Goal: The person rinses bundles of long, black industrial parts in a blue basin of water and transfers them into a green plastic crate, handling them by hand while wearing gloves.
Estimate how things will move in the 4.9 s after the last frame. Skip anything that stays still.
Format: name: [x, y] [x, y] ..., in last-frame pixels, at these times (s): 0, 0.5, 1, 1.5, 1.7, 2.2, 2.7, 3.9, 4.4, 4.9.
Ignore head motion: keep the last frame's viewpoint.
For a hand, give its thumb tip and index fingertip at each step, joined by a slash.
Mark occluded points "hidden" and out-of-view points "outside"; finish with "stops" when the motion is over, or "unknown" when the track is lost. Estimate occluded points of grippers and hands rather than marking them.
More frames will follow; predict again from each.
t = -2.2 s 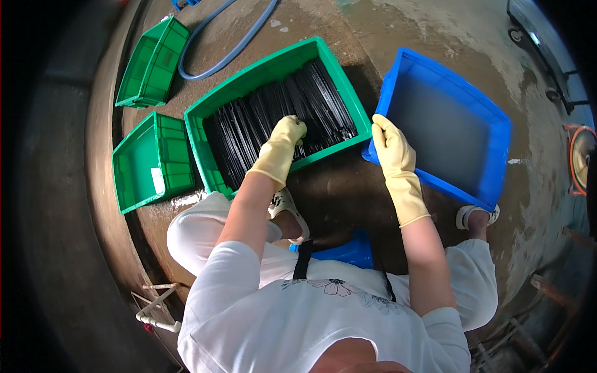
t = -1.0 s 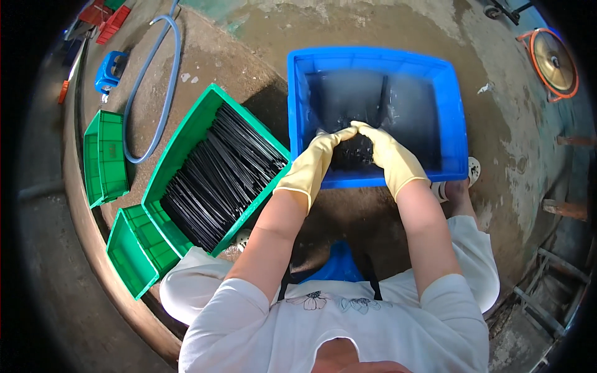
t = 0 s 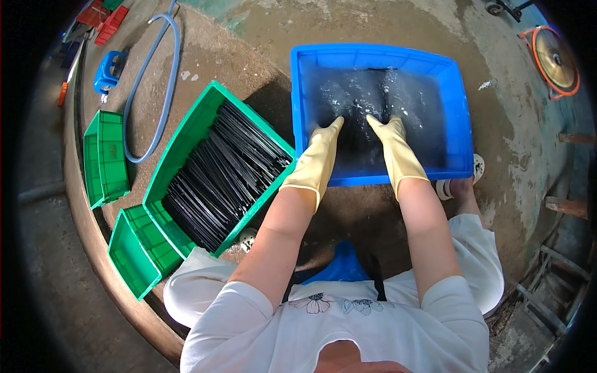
bundle of long black rods: [359, 121] [356, 117] [357, 127] [358, 170] [351, 166] [232, 166] hidden hidden hidden hidden
bundle of long black rods: hidden hidden hidden hidden hidden hidden hidden hidden [375, 146] [381, 118]
left hand: [318, 140]/[330, 130] [345, 115]/[353, 121] [370, 136]/[374, 136] [368, 196]/[373, 180] [358, 199]/[363, 180] [237, 181]/[237, 177] [224, 197]/[216, 201] [321, 132]/[310, 132] [371, 131]/[361, 131] [377, 123]/[383, 131]
right hand: [368, 120]/[385, 118] [360, 115]/[351, 117] [366, 119]/[355, 132] [372, 179]/[357, 181] [364, 183]/[351, 174] [235, 174]/[249, 161] [352, 203]/[351, 179] [373, 123]/[395, 122] [418, 145]/[402, 139] [384, 133]/[370, 131]

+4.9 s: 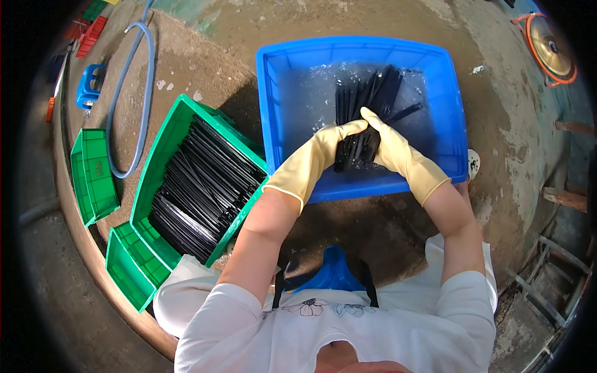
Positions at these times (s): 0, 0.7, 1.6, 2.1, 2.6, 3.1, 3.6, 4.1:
bundle of long black rods: [366, 117] [383, 159] [222, 178] hidden hidden hidden hidden hidden
small bundle of black rods: hidden hidden hidden hidden hidden [328, 148] [299, 121] [295, 118]
left hand: [361, 123]/[368, 131] [381, 201]/[381, 182] [231, 190]/[229, 179] [223, 191]/[205, 190] [253, 184]/[246, 173] [244, 189]/[236, 181] [246, 190]/[239, 184] [260, 181]/[230, 160]
right hand: [370, 132]/[355, 130] [382, 175]/[361, 181] [226, 185]/[239, 166] [389, 112]/[403, 102] [417, 97]/[409, 97] [333, 106]/[321, 97] [288, 109]/[281, 119] [290, 126]/[281, 119]

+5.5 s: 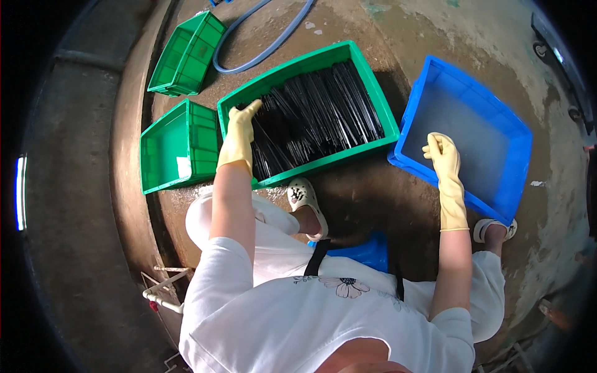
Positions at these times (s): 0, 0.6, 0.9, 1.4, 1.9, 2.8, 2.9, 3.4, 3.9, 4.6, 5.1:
few thin black rods: hidden hidden hidden hidden [436, 181] [491, 176] [489, 179] [442, 194] hidden hidden hidden
left hand: [261, 99]/[247, 106] [364, 153]/[367, 132] [362, 155]/[364, 138] [365, 149]/[363, 137] [364, 149]/[363, 138] [374, 144]/[378, 129] [382, 137]/[392, 135] [415, 217]/[411, 208] [317, 109]/[313, 107] [331, 130]/[320, 130] [401, 139]/[385, 120]
right hand: [429, 136]/[429, 137] [448, 131]/[464, 107] [453, 123]/[452, 121] [432, 168]/[431, 163] [436, 185]/[437, 181] [547, 180]/[542, 167] [542, 179]/[539, 167] [479, 165]/[458, 161] [403, 171]/[394, 175] [411, 170]/[400, 170] [460, 180]/[445, 172]

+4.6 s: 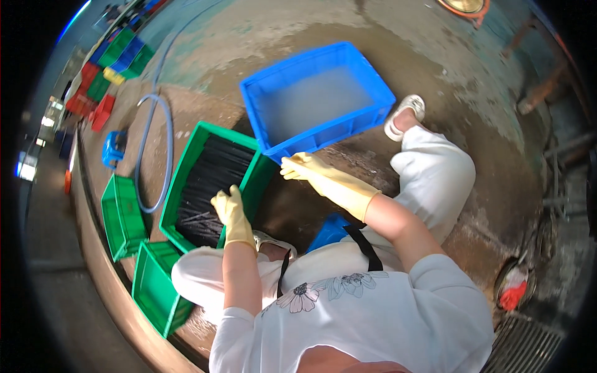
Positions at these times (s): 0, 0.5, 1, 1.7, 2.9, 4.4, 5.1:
blue plastic basin: [315, 102] [315, 102] [315, 102] [315, 106] [335, 146] [498, 253] [508, 252]
left hand: [234, 186]/[230, 193] [260, 147]/[246, 147] [248, 90]/[234, 86] [257, 130]/[254, 127] [271, 137]/[269, 139] [557, 200]/[538, 198] [561, 190]/[547, 190]
right hand: [285, 156]/[285, 164] [295, 124]/[289, 133] [481, 55]/[469, 58] [380, 84]/[388, 86] [394, 164]/[405, 170] [468, 323]/[464, 323] [469, 335]/[480, 321]

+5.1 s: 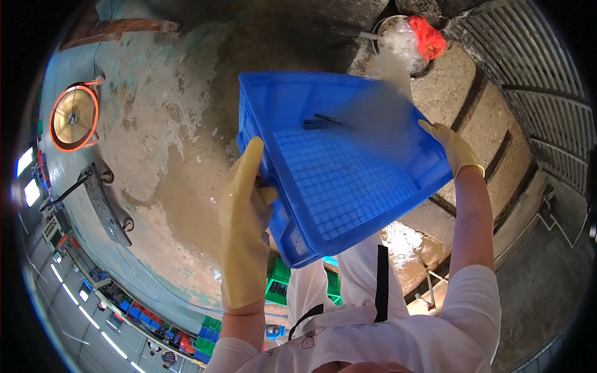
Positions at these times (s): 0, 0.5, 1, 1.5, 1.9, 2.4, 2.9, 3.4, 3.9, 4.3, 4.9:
blue plastic basin: [340, 160] [339, 158] [331, 148] [332, 142] [326, 171] [283, 176] [277, 191] [275, 195] [276, 182] [319, 158] [432, 117]
few thin black rods: [326, 122] [326, 122] [326, 122] [326, 122] [326, 122] [326, 122] [263, 152] [281, 170] [323, 154] [366, 196] [415, 63]
left hand: [259, 156]/[265, 153] [252, 152]/[230, 81] [263, 75]/[204, 16] [236, 139]/[234, 130] [282, 198]/[276, 179] [250, 210]/[252, 201] [262, 225]/[264, 217] [263, 223]/[266, 219] [250, 201]/[256, 196] [290, 166]/[296, 175] [368, 116]/[376, 128]
right hand: [435, 144]/[426, 125] [429, 146]/[424, 123] [420, 137]/[406, 114] [409, 133]/[404, 124] [402, 132]/[408, 131] [314, 146]/[320, 127] [303, 136]/[289, 115] [309, 145]/[311, 144] [351, 154]/[353, 152] [390, 187]/[386, 167] [461, 70]/[455, 70]

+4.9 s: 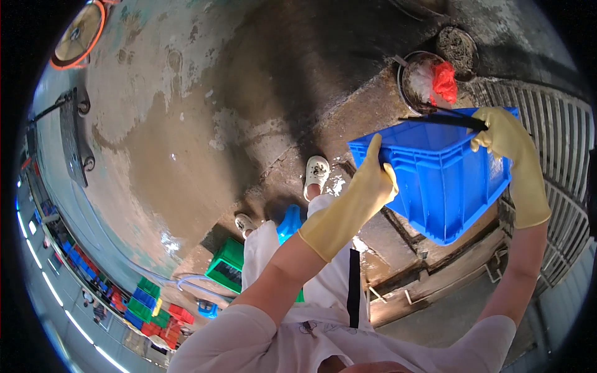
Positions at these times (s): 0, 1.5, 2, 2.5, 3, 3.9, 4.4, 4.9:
blue plastic basin: [438, 168] [165, 233] [160, 240] stops
few thin black rods: [448, 119] [172, 255] [197, 284] [214, 299] hidden hidden hidden hidden
left hand: [375, 138]/[379, 153] [162, 266]/[164, 259] [213, 262]/[215, 255] [237, 266]/[237, 266] [234, 274]/[237, 267] [235, 259]/[237, 260] [206, 250]/[212, 246] [72, 99]/[84, 95]
right hand: [481, 141]/[476, 138] [192, 248]/[196, 240] [219, 267]/[228, 263] [233, 279]/[238, 271] [242, 226]/[249, 218] [395, 177]/[403, 177] [337, 113]/[340, 117] [375, 69]/[377, 67]

